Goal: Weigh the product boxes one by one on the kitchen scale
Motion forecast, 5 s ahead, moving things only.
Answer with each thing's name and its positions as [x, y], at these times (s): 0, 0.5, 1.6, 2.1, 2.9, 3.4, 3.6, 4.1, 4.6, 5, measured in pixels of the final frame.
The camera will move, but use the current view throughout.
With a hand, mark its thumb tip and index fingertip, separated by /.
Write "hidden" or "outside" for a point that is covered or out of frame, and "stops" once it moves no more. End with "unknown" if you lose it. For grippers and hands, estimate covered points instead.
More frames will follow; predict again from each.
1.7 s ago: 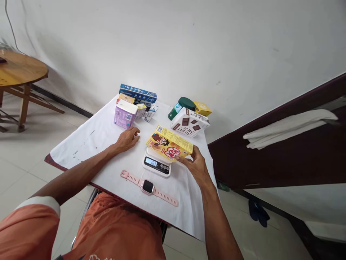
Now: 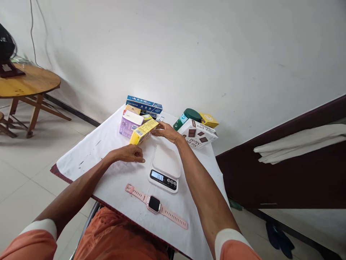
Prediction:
white Su-per Meal box: [197, 134] [197, 134] [195, 134] [195, 133] [202, 138] [178, 154] [180, 154] [189, 158] [183, 160] [115, 141]
left hand: [144, 161]/[139, 162] [146, 154]/[145, 153] [146, 156]/[144, 154] [146, 156]/[144, 154] [145, 157]/[144, 156] [143, 158]/[142, 158] [143, 158]/[142, 158] [176, 156]/[175, 125] [162, 164]/[154, 133] [105, 142]/[102, 122]

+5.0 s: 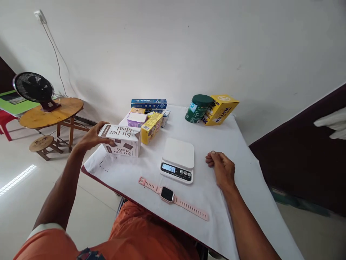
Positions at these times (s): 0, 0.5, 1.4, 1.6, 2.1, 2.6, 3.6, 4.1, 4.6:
white Su-per Meal box: [120, 140] [128, 132] [132, 130] stops
green canister: [199, 109] [199, 109] [199, 109] [197, 108] [197, 111] [197, 110] [187, 138] [186, 139] [182, 140]
left hand: [114, 143]/[111, 128] [122, 132]/[122, 117] unknown
right hand: [211, 149]/[208, 156] [208, 151]/[207, 156] [203, 128]/[209, 127] [192, 109]/[203, 101] [187, 104]/[204, 97] [187, 103]/[201, 98] [179, 137]/[190, 117] [185, 135]/[198, 106] [172, 144]/[183, 117]

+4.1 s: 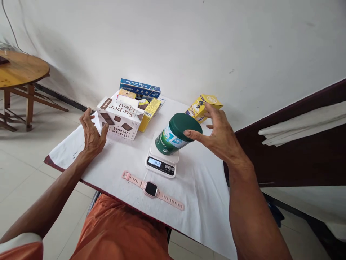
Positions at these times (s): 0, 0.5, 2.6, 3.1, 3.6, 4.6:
green canister: [177, 135] [172, 136] [103, 135] stops
tall yellow COME ON box: [204, 108] [204, 108] [201, 112] [193, 129] [181, 136] [176, 136]
left hand: [111, 127]/[92, 108] [88, 117]/[76, 111] [151, 174]/[148, 146] [154, 162]/[151, 144] [153, 147]/[151, 142] [141, 158]/[143, 152]
right hand: [182, 133]/[199, 102] [167, 141]/[181, 112] [199, 109]/[221, 106] [197, 133]/[214, 113] [189, 144]/[208, 114] [178, 146]/[194, 119]

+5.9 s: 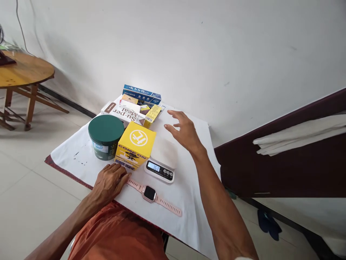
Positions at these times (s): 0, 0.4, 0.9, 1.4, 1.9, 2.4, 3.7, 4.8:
flat yellow snack box: [152, 116] [150, 120] [169, 116] [175, 145] [177, 145] [182, 140] hidden hidden
tall yellow COME ON box: [135, 147] [135, 147] [135, 147] [135, 147] [135, 147] [135, 147] [135, 147] [185, 136]
right hand: [163, 126]/[163, 112] [156, 121]/[148, 110] [175, 120]/[179, 114] [180, 146]/[181, 139] [193, 156]/[196, 141] [187, 149]/[187, 146] unknown

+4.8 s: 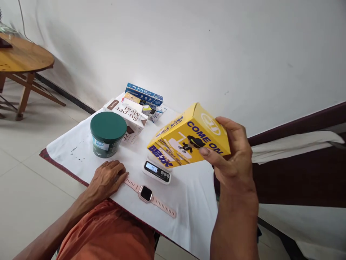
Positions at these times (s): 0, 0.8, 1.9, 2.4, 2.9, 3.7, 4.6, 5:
white Su-per Meal box: [126, 118] [126, 118] [126, 118] [126, 118] [126, 118] [136, 120] [177, 148] [177, 148]
tall yellow COME ON box: [189, 139] [180, 145] [191, 124] [194, 118] [194, 116] [205, 118] stops
right hand: [199, 148]/[215, 120] [211, 157]/[215, 129] unknown

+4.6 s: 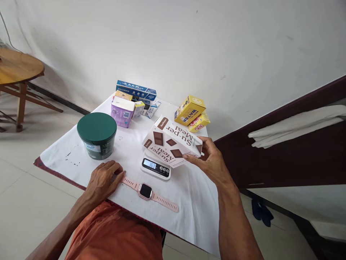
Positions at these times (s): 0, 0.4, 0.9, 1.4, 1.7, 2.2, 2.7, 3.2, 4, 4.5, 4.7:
white Su-per Meal box: [172, 142] [172, 143] [172, 141] [186, 123] [187, 121] [184, 117] [182, 116] [184, 108] stops
green canister: [97, 136] [97, 136] [97, 136] [97, 136] [97, 136] [97, 136] [97, 136] [97, 136] [159, 126] [171, 139] [171, 140]
left hand: [123, 171]/[121, 174] [123, 171]/[120, 174] [123, 171]/[120, 174] [123, 171]/[120, 174] [123, 170]/[120, 174] [123, 170]/[120, 175] [123, 171]/[120, 174] [123, 172]/[121, 176] [123, 172]/[121, 176] [138, 144]/[140, 146] [141, 135]/[146, 134]
right hand: [183, 155]/[192, 139] [225, 159]/[224, 141] [176, 157]/[184, 138] [187, 129]/[194, 128] [185, 132]/[192, 133] [182, 125]/[187, 129] [172, 125]/[175, 124] [132, 113]/[135, 107] [153, 132]/[171, 103] [166, 142]/[183, 119] [166, 143]/[184, 120]

